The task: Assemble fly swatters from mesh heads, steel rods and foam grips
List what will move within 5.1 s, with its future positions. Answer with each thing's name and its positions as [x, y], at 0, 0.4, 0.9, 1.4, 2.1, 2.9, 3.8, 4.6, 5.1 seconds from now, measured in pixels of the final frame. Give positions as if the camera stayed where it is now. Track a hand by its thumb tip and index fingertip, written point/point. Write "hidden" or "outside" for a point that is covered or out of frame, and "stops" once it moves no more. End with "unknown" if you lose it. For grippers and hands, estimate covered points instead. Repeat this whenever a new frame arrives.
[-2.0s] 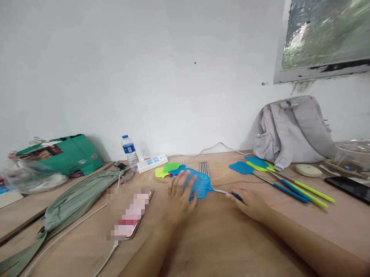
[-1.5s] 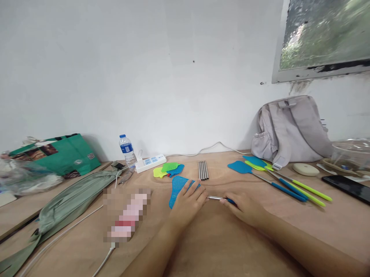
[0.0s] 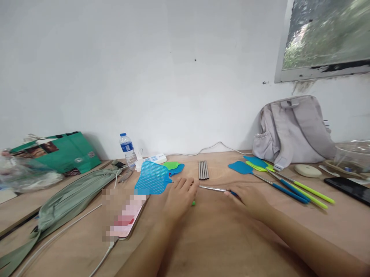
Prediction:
blue fly swatter: [200, 186] [198, 187] [190, 182] [190, 181] [187, 188] [189, 183] [195, 184] [192, 180] [193, 175]
left hand: [192, 188]/[196, 184] [187, 189]/[192, 189] [171, 184]/[175, 183] [174, 182]/[173, 181] [192, 190]/[198, 188] [171, 184]/[175, 184] [165, 185]/[170, 185] [161, 183]/[163, 181] [159, 178]/[162, 171]
right hand: [228, 193]/[230, 197] [229, 193]/[232, 194] [239, 188]/[241, 189] [240, 187]/[243, 188] [235, 192]/[234, 195] [254, 179]/[255, 183] [265, 178]/[259, 177] [267, 179]/[269, 180] [272, 175]/[283, 181]

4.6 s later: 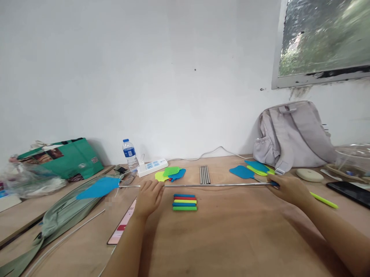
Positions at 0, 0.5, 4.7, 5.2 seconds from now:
blue fly swatter: [194, 185] [194, 180] [204, 184] [199, 189]
left hand: [163, 188]/[165, 186] [161, 183]/[165, 176] [146, 185]/[148, 182] [160, 183]/[163, 181]
right hand: [269, 184]/[271, 185] [274, 180]/[285, 186] unknown

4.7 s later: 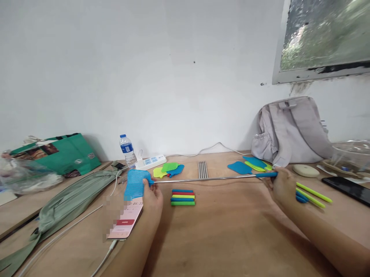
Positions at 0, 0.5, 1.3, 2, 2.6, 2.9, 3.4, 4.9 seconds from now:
blue fly swatter: [202, 179] [198, 184] [196, 183] [220, 188] [222, 185] [222, 185] [221, 188] [216, 198]
left hand: [144, 181]/[147, 178] [159, 179]/[161, 176] [156, 173]/[158, 170] [183, 195]/[181, 183] [190, 191]/[190, 183] [188, 192]/[187, 182] [187, 196]/[186, 186] [202, 201]/[198, 190]

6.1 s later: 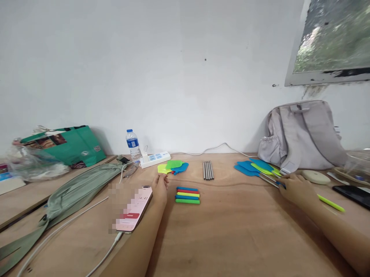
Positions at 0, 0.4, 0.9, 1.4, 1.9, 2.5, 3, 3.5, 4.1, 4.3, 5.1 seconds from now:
steel rod: [212, 170] [212, 170] [212, 170] [220, 170] [236, 160] [240, 174] [228, 197] [227, 199] [231, 192] [231, 193] [230, 195]
green foam grip: [187, 202] [187, 202] [191, 200] [193, 201] [193, 203] [193, 202] [192, 202] [192, 201] [200, 194] [203, 194] [212, 200]
left hand: [166, 175]/[167, 178] [178, 180]/[179, 184] [195, 198]/[196, 202] [196, 205]/[202, 203] [197, 206]/[202, 206] [197, 206]/[198, 205] [196, 205]/[201, 203] [198, 203]/[201, 202] [203, 197]/[203, 193] [204, 196]/[207, 193] [213, 200]/[211, 191]
right hand: [278, 181]/[269, 176] [228, 197]/[222, 195] [215, 177]/[213, 178] [222, 175]/[224, 174] [232, 162]/[234, 165] [224, 179]/[228, 178] [219, 193]/[216, 198] [215, 198]/[218, 198] [229, 184]/[232, 191] [235, 182]/[233, 192] [226, 188]/[224, 192]

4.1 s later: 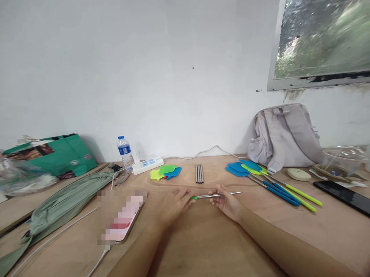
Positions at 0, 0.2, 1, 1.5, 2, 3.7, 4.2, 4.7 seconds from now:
steel rod: [219, 195] [218, 196] [217, 198] [219, 191] [241, 174] hidden hidden [242, 174]
green foam grip: [191, 199] [193, 198] [202, 203] [201, 188] [230, 188] hidden hidden [234, 192]
green mesh swatter head: [166, 168] [166, 168] [166, 168] [166, 168] [167, 168] [168, 178] stops
left hand: [193, 201]/[194, 197] [194, 200]/[198, 197] [202, 204]/[201, 194] [157, 184]/[161, 175] [163, 183]/[167, 171] [164, 185]/[162, 183] [170, 182]/[164, 186] [170, 182]/[165, 184]
right hand: [217, 187]/[221, 194] [223, 185]/[222, 194] [215, 191]/[214, 195] [220, 189]/[218, 188] [228, 164]/[233, 180] unknown

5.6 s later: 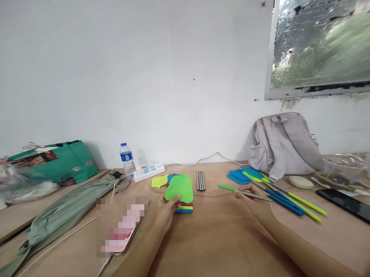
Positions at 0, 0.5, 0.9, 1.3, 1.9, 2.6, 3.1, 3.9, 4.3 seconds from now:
steel rod: [252, 195] [226, 203] [220, 206] [222, 205] [223, 212] [223, 206] [221, 209] [219, 217] [218, 211]
green foam grip: [228, 189] [239, 210] hidden hidden hidden [232, 210] [230, 212] hidden hidden
green mesh swatter head: [180, 189] [187, 202] [188, 204] [189, 204] [191, 208] [193, 194] [193, 200] [179, 212] [173, 206]
left hand: [181, 196]/[176, 192] [180, 194]/[182, 191] [182, 195]/[183, 192] [182, 195]/[182, 192] [195, 208]/[186, 195] [155, 196]/[158, 196] [182, 205]/[190, 197] [203, 221]/[205, 221] [199, 215]/[199, 216]
right hand: [237, 191]/[242, 192] [231, 208]/[223, 203] [228, 211]/[218, 204] [228, 210]/[219, 204] [223, 216]/[217, 217] [223, 208]/[218, 208] [221, 212]/[216, 210] [220, 221]/[217, 220] [223, 214]/[217, 211]

